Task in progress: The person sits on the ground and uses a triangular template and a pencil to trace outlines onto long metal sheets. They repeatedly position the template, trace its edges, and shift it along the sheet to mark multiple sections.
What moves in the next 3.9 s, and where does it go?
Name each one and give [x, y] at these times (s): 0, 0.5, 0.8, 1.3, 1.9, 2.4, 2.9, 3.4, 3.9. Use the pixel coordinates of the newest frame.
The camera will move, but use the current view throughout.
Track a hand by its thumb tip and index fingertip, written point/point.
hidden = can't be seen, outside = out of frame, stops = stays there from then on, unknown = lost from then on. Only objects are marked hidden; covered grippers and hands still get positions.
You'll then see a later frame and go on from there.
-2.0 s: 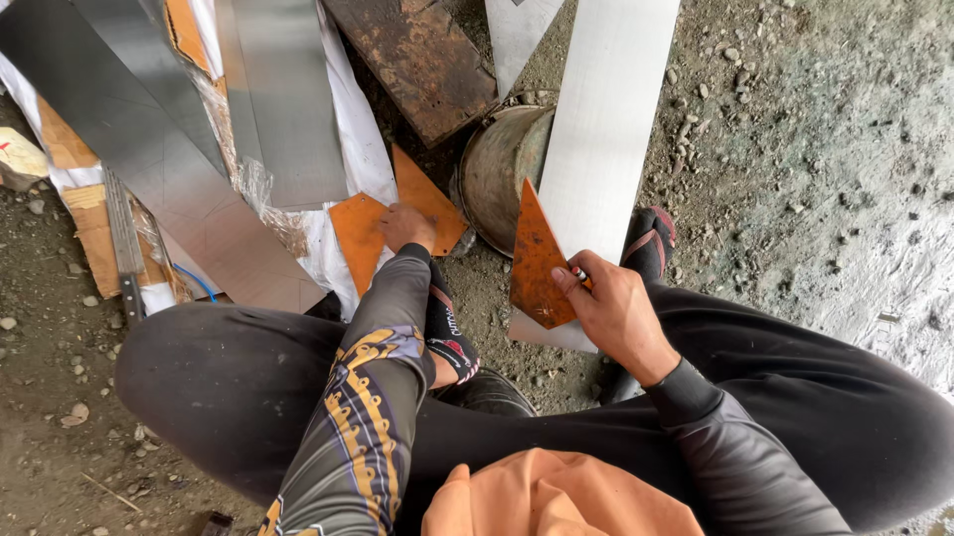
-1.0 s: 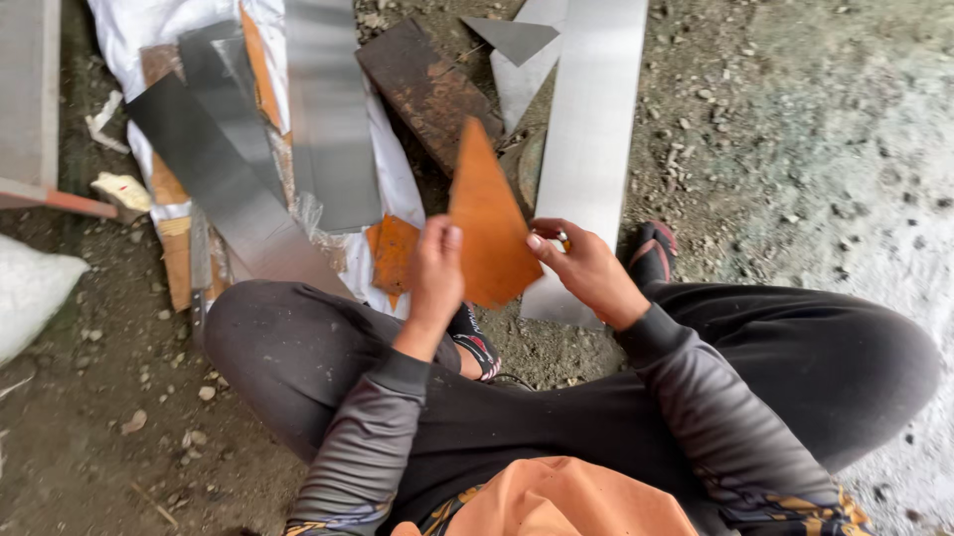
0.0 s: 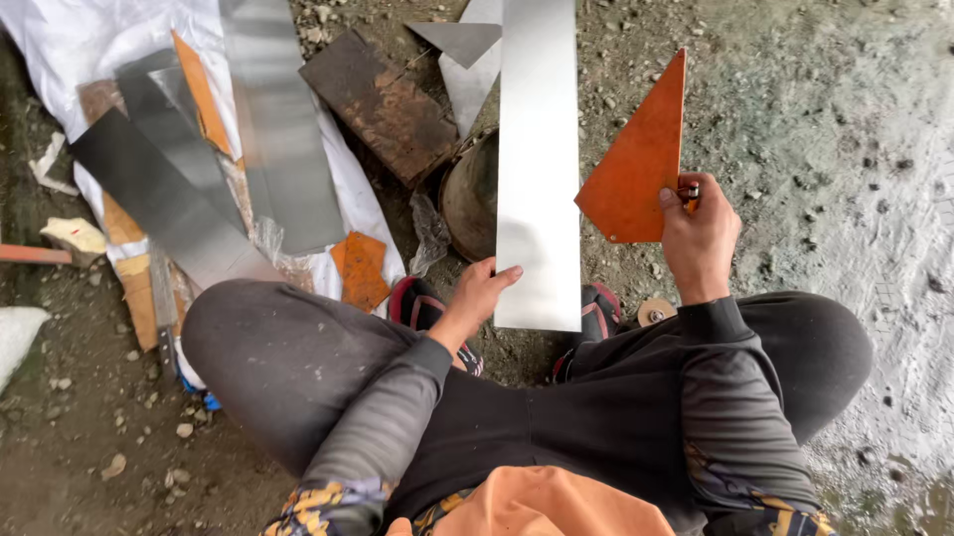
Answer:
orange kite-shaped template: [639, 167] [542, 220] [540, 234] [527, 256] [522, 251] [519, 243] [520, 240] stops
long silver metal sheet: [538, 152] [530, 139] [530, 138] [541, 124] [536, 123] [533, 147] stops
yellow pencil: [689, 194] [592, 224] [589, 238] [565, 245] [550, 239] [551, 233] [550, 231] stops
left hand: [518, 271]/[517, 272] [506, 265]/[510, 272] [496, 268]/[501, 276] [489, 259]/[496, 269] [503, 286]/[502, 289] [501, 285]/[493, 246] stops
right hand: [665, 189]/[678, 182] [574, 227]/[584, 213] [571, 240]/[579, 228] [554, 248]/[558, 235] [536, 253]/[550, 229] [537, 248]/[547, 221] [535, 245]/[545, 216] stops

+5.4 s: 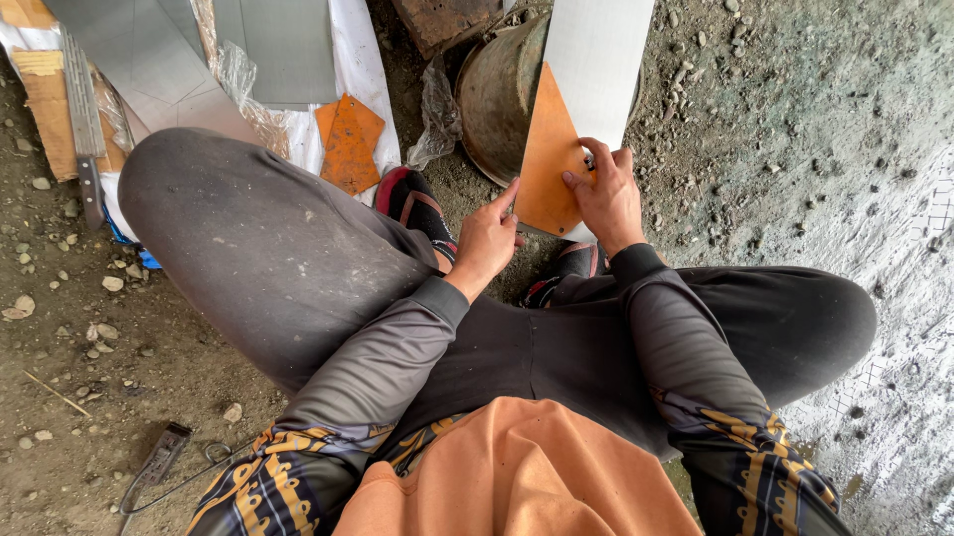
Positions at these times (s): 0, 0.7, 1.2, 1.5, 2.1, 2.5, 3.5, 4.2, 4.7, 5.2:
left hand: [517, 216]/[518, 178] [516, 217]/[519, 177] [510, 214]/[515, 176] [511, 213]/[514, 175] [511, 213]/[515, 176] [511, 213]/[514, 175] [510, 214]/[514, 176] [510, 214]/[513, 176] [523, 195]/[501, 140] [543, 167]/[548, 109]

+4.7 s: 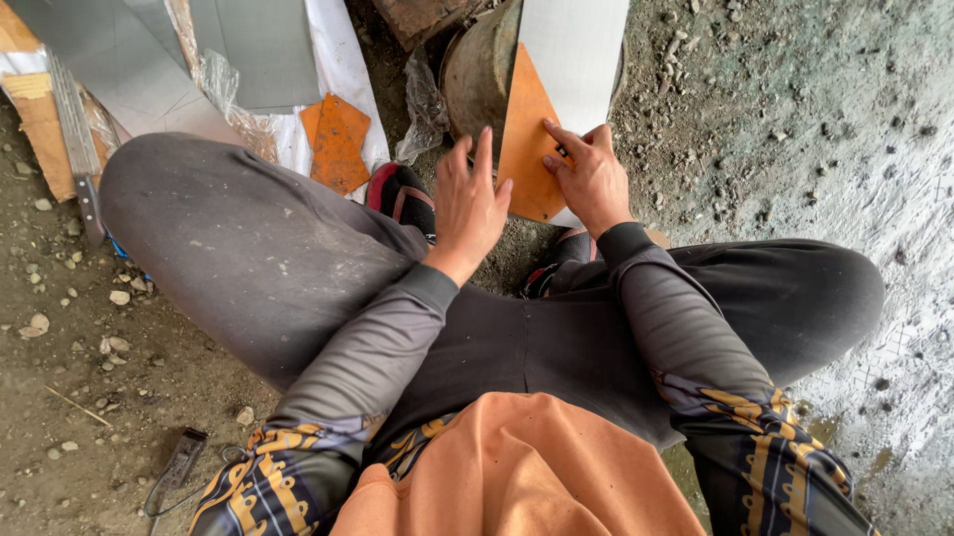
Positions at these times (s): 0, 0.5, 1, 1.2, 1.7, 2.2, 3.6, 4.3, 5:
yellow pencil: [562, 150] [561, 154] [625, 102] [590, 72] [565, 58] [590, 116] [561, 265] [558, 263] [516, 279]
left hand: [509, 183]/[481, 129] [528, 154]/[528, 93] [530, 149]/[524, 102] stops
right hand: [546, 160]/[551, 123] [545, 161]/[549, 123] [650, 63]/[622, 49] [620, 39]/[586, 59] [574, 39]/[567, 58] [598, 105]/[597, 117] [562, 256]/[566, 263] [553, 264]/[560, 266] [496, 262]/[501, 254]

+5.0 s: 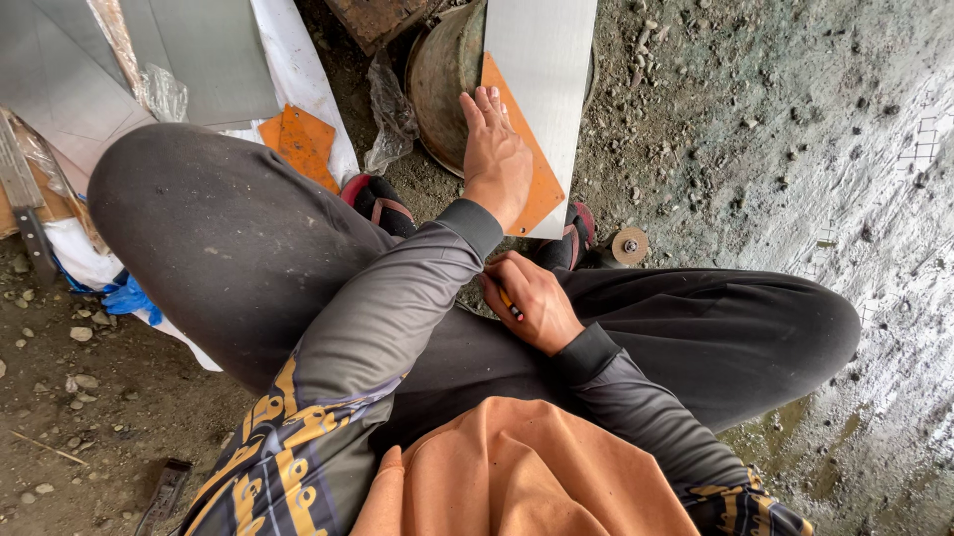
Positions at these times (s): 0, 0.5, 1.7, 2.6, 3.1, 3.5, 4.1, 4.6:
orange kite-shaped template: [516, 162] [514, 164] [507, 205] [500, 221] [523, 119] [557, 153] [536, 135] [533, 134]
long silver metal sheet: [537, 57] [537, 57] [558, 61] [556, 64] [549, 62] [567, 53] [550, 64] [550, 64]
yellow pencil: [505, 298] [509, 282] [571, 258] [580, 198] [579, 189] [607, 223] [574, 182] [565, 190]
left hand: [510, 161]/[500, 112] [510, 157]/[500, 110] [508, 233]/[495, 143] [480, 217]/[463, 216] [489, 140]/[478, 142] [540, 182]/[546, 168] [539, 221]/[534, 148] [534, 223]/[531, 147]
right hand: [484, 282]/[489, 274] [495, 275]/[502, 270] [548, 259]/[541, 254] [567, 197]/[575, 184] [567, 180]/[575, 178] [579, 179]/[579, 182] [558, 178]/[565, 186] [550, 190]/[564, 200]

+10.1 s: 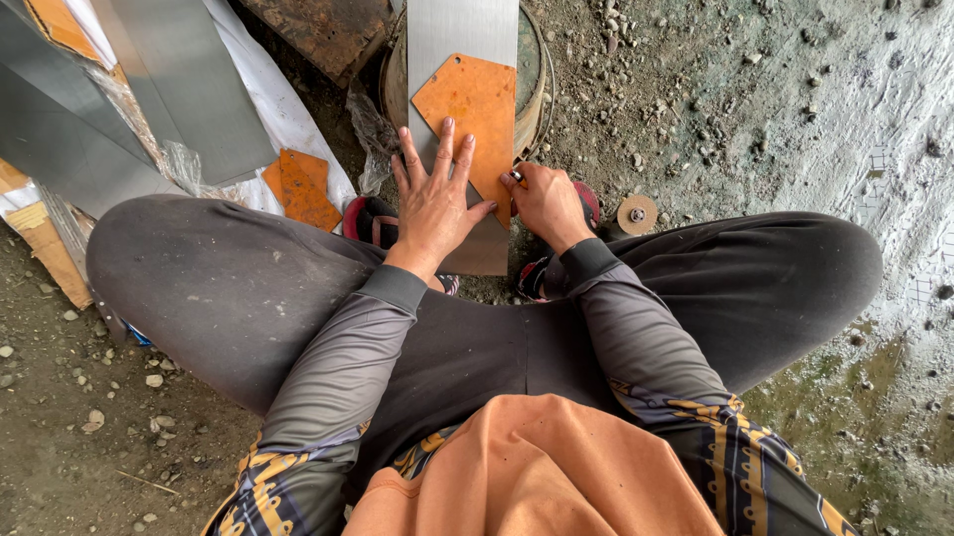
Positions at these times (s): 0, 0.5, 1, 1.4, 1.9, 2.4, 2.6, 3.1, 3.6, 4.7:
orange kite-shaped template: [475, 121] [536, 55] [573, 40] [529, 52] [505, 67] [474, 115] [470, 117] stops
yellow pencil: [517, 177] [583, 141] [587, 160] [564, 179] [547, 188] [518, 172] [516, 175] stops
left hand: [491, 209]/[470, 137] [476, 172]/[430, 115] [519, 222]/[499, 150] [508, 200]/[479, 217] [400, 132]/[384, 112] [478, 182]/[449, 113] [478, 186]/[448, 115] [478, 186]/[446, 119] [478, 188]/[445, 120] [482, 195]/[444, 122]
right hand: [503, 177]/[517, 175] [564, 128]/[574, 140] [581, 112]/[578, 125] [562, 129]/[561, 136] [533, 146]/[533, 155] [502, 173]/[516, 165] [499, 175]/[515, 172] [493, 175]/[509, 176] [492, 177]/[507, 184] [493, 176]/[510, 185]

